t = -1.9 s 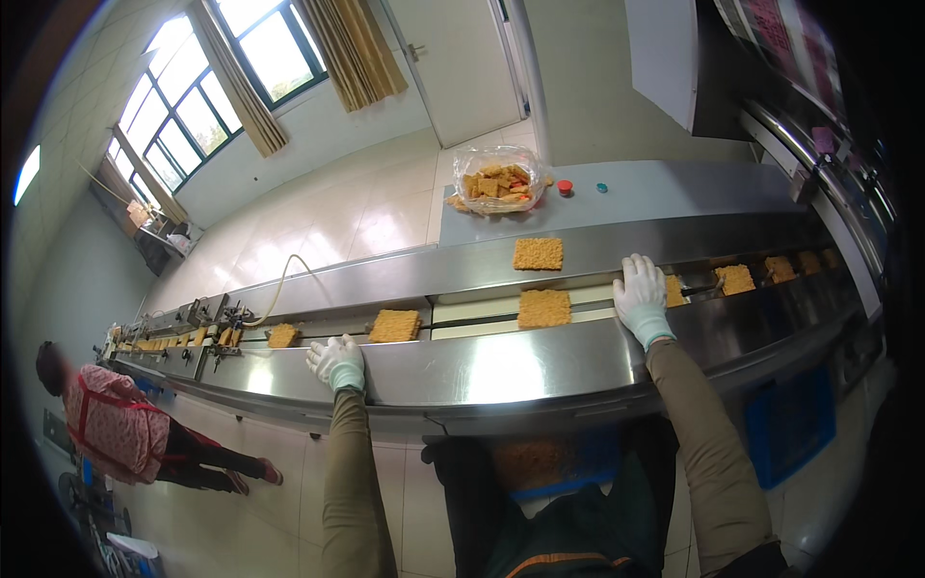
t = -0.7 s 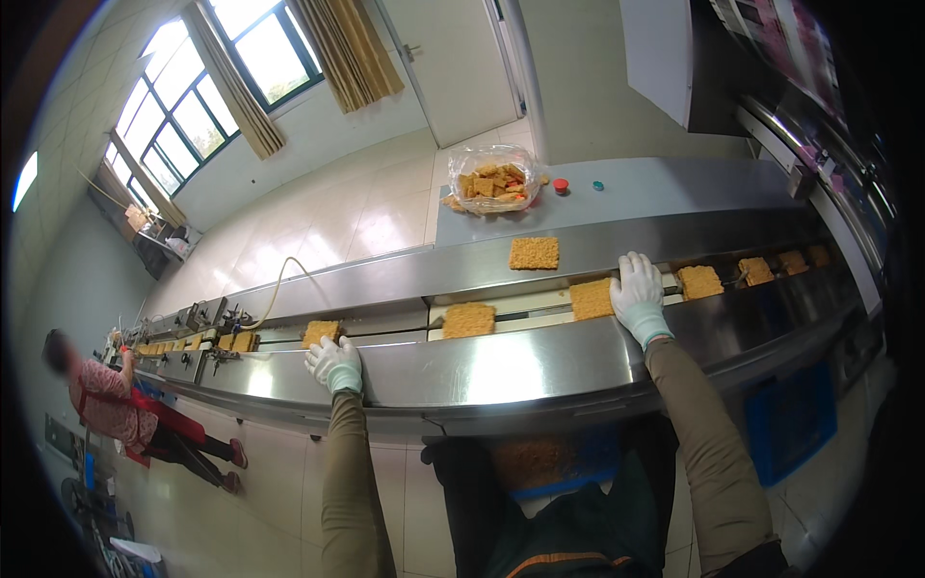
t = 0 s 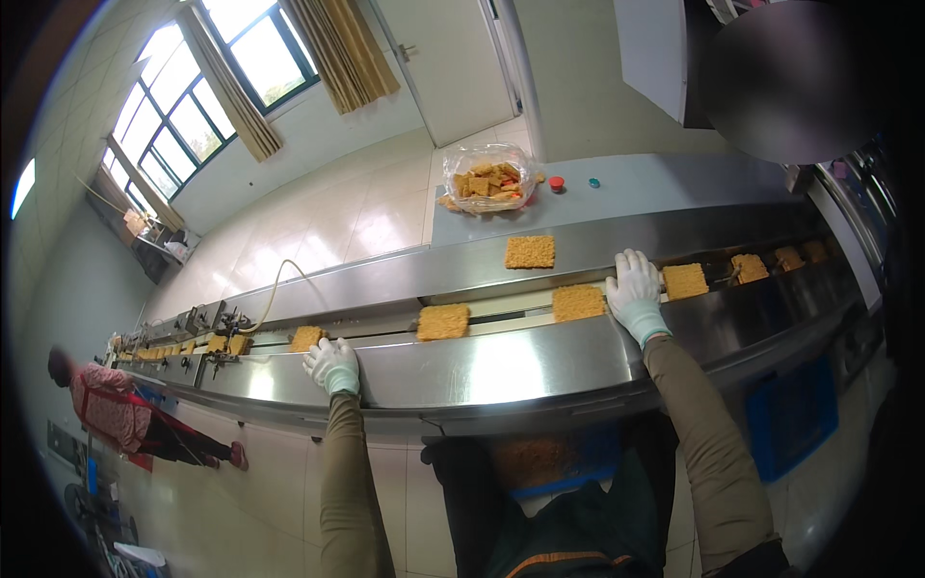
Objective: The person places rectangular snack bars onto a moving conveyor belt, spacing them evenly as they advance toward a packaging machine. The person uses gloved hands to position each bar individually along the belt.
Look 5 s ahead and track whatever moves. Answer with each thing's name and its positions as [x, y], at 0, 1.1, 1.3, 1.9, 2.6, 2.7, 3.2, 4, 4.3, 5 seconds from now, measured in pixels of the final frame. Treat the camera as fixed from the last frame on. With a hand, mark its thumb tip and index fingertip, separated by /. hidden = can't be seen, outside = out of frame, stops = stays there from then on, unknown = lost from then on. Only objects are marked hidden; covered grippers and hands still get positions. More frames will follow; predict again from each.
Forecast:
golden rectangular snack bar: [238, 344] [343, 330] [374, 328] [595, 297] [595, 297] [595, 297] [595, 297] [595, 297] [595, 297] hidden
golden rectangular snack bar: hidden hidden hidden hidden [251, 341] [251, 341] [251, 341] [418, 316] [470, 318] [470, 318]
left hand: [339, 341]/[325, 346] [348, 337]/[341, 344] [365, 334]/[360, 336] [428, 332]/[419, 319] [327, 343]/[312, 349] [326, 345]/[308, 350] [334, 340]/[305, 340] [448, 321]/[405, 310] [463, 325]/[425, 309] [362, 344]/[338, 341]
right hand: [611, 277]/[621, 256] [610, 278]/[620, 256] [609, 278]/[619, 256] [610, 277]/[619, 256] [611, 279]/[621, 257] [611, 277]/[621, 257] [617, 277]/[627, 255] [617, 277]/[626, 257] [616, 276]/[621, 255] [627, 259]/[632, 239]

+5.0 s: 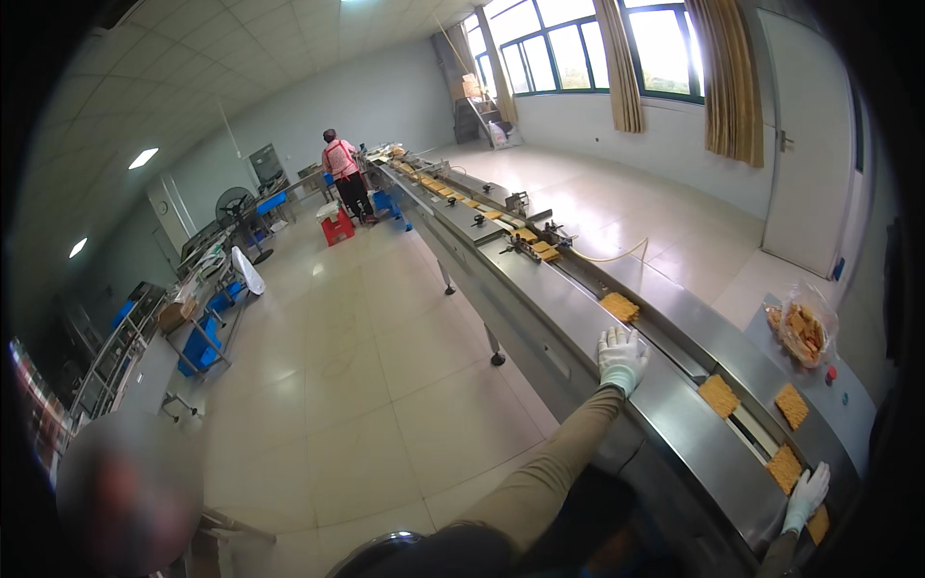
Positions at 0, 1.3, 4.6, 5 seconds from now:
right hand: [810, 475]/[824, 464] [805, 480]/[818, 471] [797, 464]/[806, 460] [799, 467]/[807, 463]

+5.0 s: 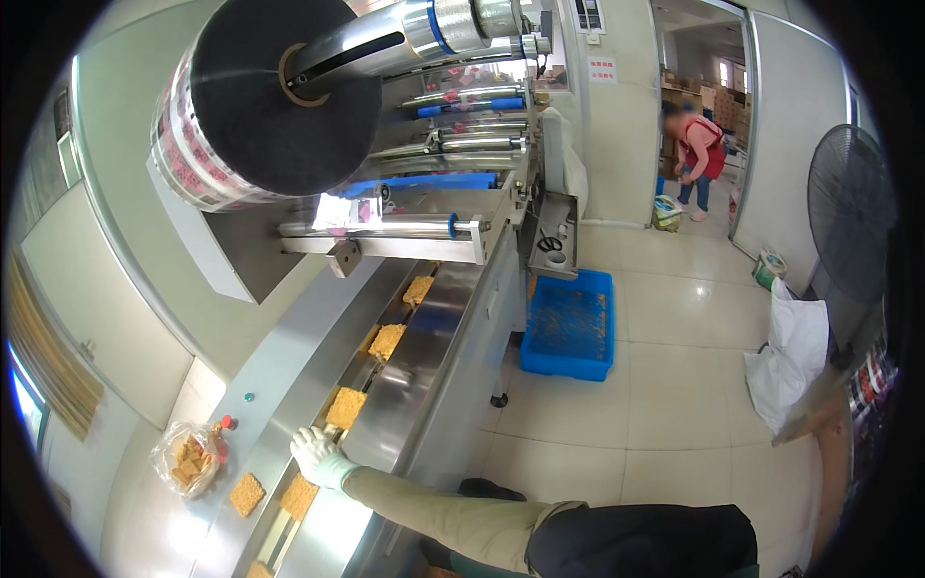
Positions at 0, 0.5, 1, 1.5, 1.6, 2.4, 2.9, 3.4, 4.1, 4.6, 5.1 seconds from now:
right hand: [302, 458]/[299, 446] [306, 458]/[303, 445] [312, 449]/[306, 433] [320, 435]/[310, 418] [317, 436]/[308, 419] [317, 433]/[308, 417] [320, 423]/[310, 408] [318, 426]/[308, 411] stops

